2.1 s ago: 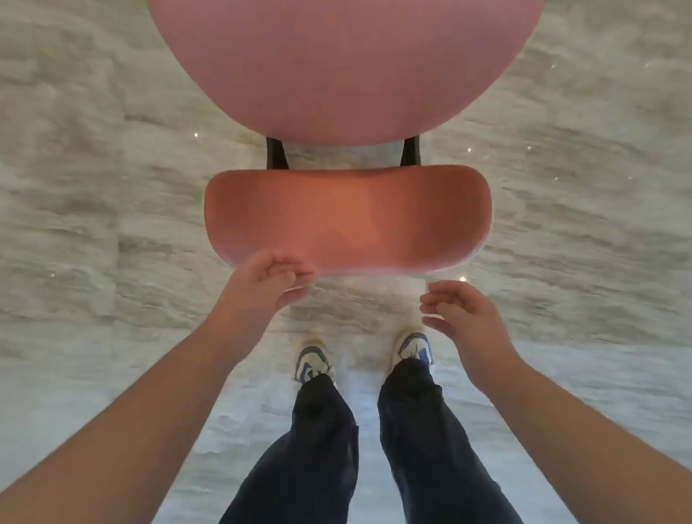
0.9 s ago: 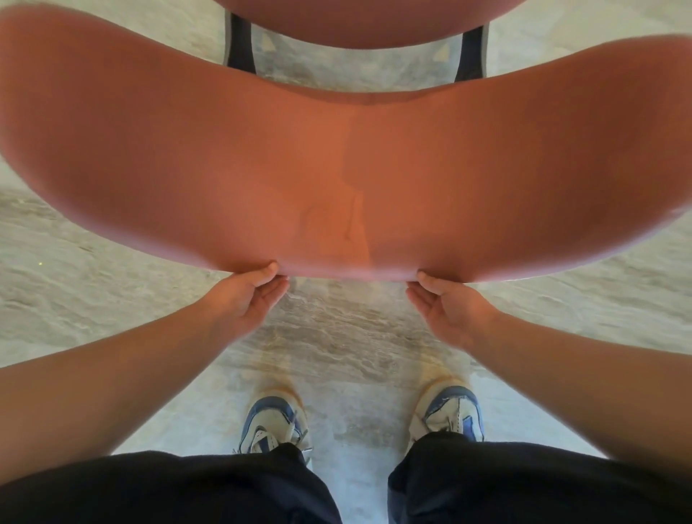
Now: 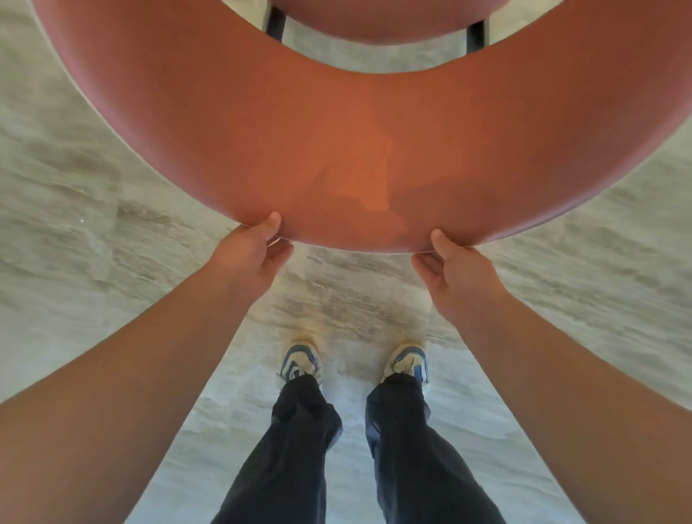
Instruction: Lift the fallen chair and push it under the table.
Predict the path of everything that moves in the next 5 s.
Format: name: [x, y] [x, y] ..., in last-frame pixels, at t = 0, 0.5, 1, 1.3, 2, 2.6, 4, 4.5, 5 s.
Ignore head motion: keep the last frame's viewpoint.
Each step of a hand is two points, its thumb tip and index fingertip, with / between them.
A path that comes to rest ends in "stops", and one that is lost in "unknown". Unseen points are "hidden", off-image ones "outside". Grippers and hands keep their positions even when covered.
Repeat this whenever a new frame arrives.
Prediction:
orange chair with curved back: [373, 92] outside outside outside outside outside hidden hidden hidden
left hand: [277, 217]/[279, 213] outside outside outside unknown
right hand: [428, 234]/[432, 233] outside outside outside unknown

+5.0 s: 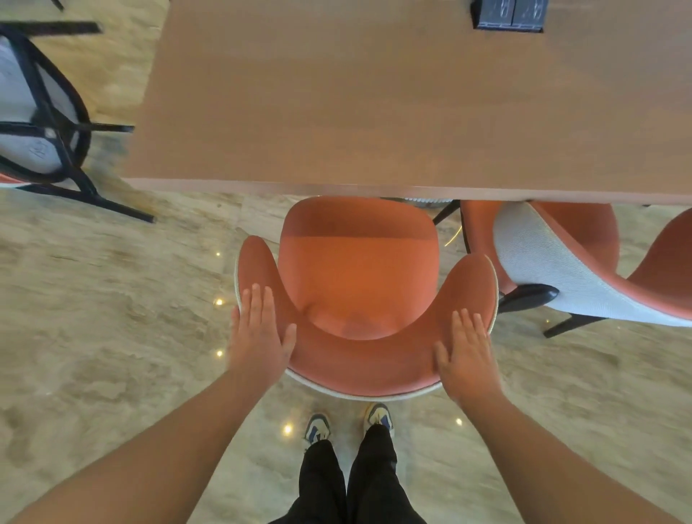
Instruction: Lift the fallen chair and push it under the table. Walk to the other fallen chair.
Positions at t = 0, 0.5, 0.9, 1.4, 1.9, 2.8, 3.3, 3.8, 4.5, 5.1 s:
orange chair with curved back: [362, 294] [362, 291] [274, 245] stops
left hand: [288, 323]/[261, 288] [279, 317]/[260, 282] [227, 339]/[236, 319] outside outside outside outside outside outside outside
right hand: [441, 339]/[460, 309] [455, 334]/[466, 305] [531, 323]/[509, 305] [387, 282]/[347, 287] outside outside outside outside outside outside

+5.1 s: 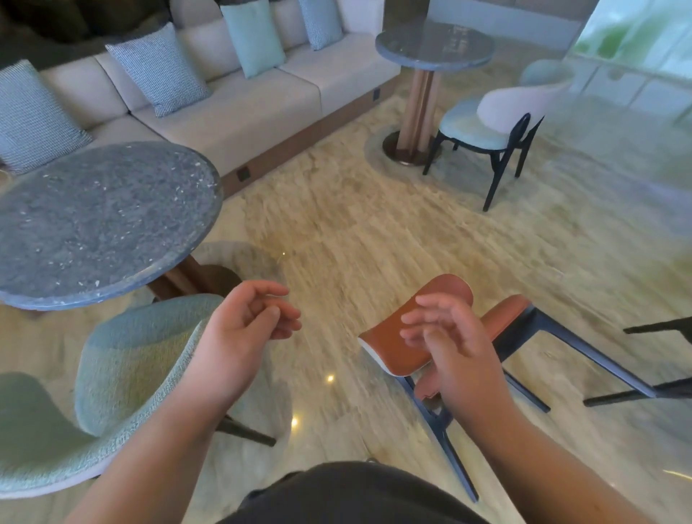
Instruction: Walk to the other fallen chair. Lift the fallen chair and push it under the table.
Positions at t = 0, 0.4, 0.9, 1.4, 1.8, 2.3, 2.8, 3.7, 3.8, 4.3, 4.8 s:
left hand: [269, 310]/[285, 295] [283, 233]/[297, 219] [240, 131]/[250, 125] [291, 76]/[299, 71] [337, 51]/[345, 40] [396, 33]/[406, 27] [446, 71]/[451, 69] [460, 181]/[461, 184] [458, 198]/[459, 202] [419, 272]/[418, 277] [396, 303]/[397, 308]
right hand: [430, 328]/[413, 305] [401, 246]/[388, 223] [326, 164]/[320, 143] [361, 109]/[358, 90] [394, 71]/[394, 55] [431, 65]/[437, 50] [426, 104]/[439, 89] [405, 204]/[421, 197] [404, 219]/[420, 211] [388, 286]/[397, 284] [370, 315]/[376, 319]

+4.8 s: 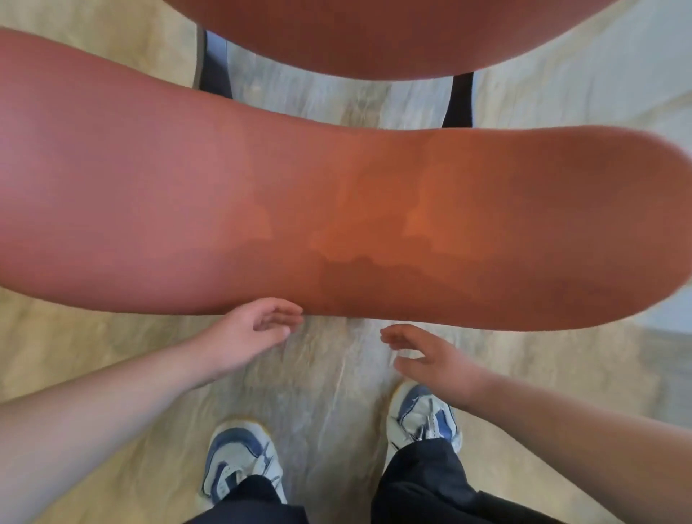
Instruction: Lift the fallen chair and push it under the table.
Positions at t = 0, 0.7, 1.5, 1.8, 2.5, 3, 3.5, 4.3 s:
orange chair with curved back: [351, 130] [347, 137] outside hidden hidden hidden hidden hidden
left hand: [284, 330]/[299, 315] [260, 309]/[256, 289] [182, 242]/[179, 212] outside unknown
right hand: [396, 360]/[381, 334] [412, 321]/[412, 301] [544, 265]/[531, 252] unknown

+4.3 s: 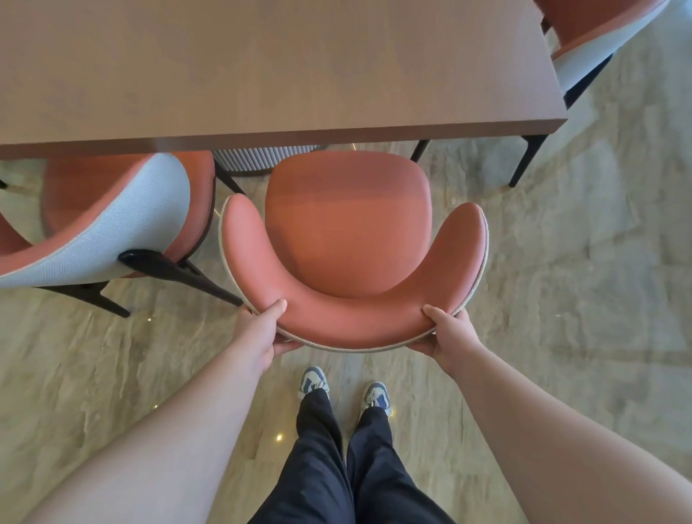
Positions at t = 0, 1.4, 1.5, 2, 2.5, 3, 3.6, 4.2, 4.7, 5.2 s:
orange chair with curved back: [351, 251] [353, 232] [353, 232] [349, 233] [344, 231] [356, 247] [353, 261] [356, 257] [353, 251] [351, 259]
left hand: [288, 304]/[275, 300] [312, 291]/[301, 258] [320, 302]/[320, 274] [320, 300]/[322, 276] [244, 243]/[220, 219] [246, 217]/[218, 220] [258, 213]/[226, 219] [253, 199]/[232, 201] [249, 178]/[225, 185] [251, 169]/[223, 179]
right hand: [422, 311]/[430, 304] [415, 298]/[415, 264] [388, 308]/[390, 277] [383, 308]/[389, 277] [446, 262]/[452, 239] [458, 214]/[493, 195] [449, 227]/[462, 229] [461, 192]/[465, 186] [449, 173]/[454, 171] [444, 165]/[455, 170]

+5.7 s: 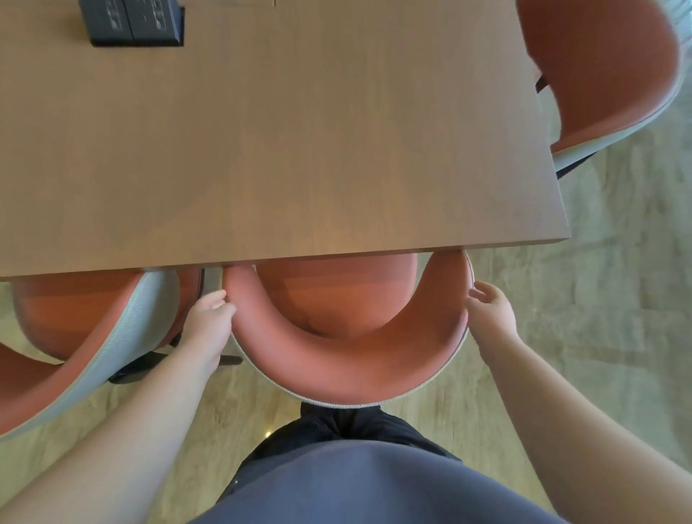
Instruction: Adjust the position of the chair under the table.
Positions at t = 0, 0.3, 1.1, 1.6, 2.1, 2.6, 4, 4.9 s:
left hand: [229, 308]/[225, 291] [234, 271]/[251, 263] outside outside outside outside outside outside
right hand: [471, 302]/[473, 281] [512, 305]/[503, 282] outside outside outside outside outside outside

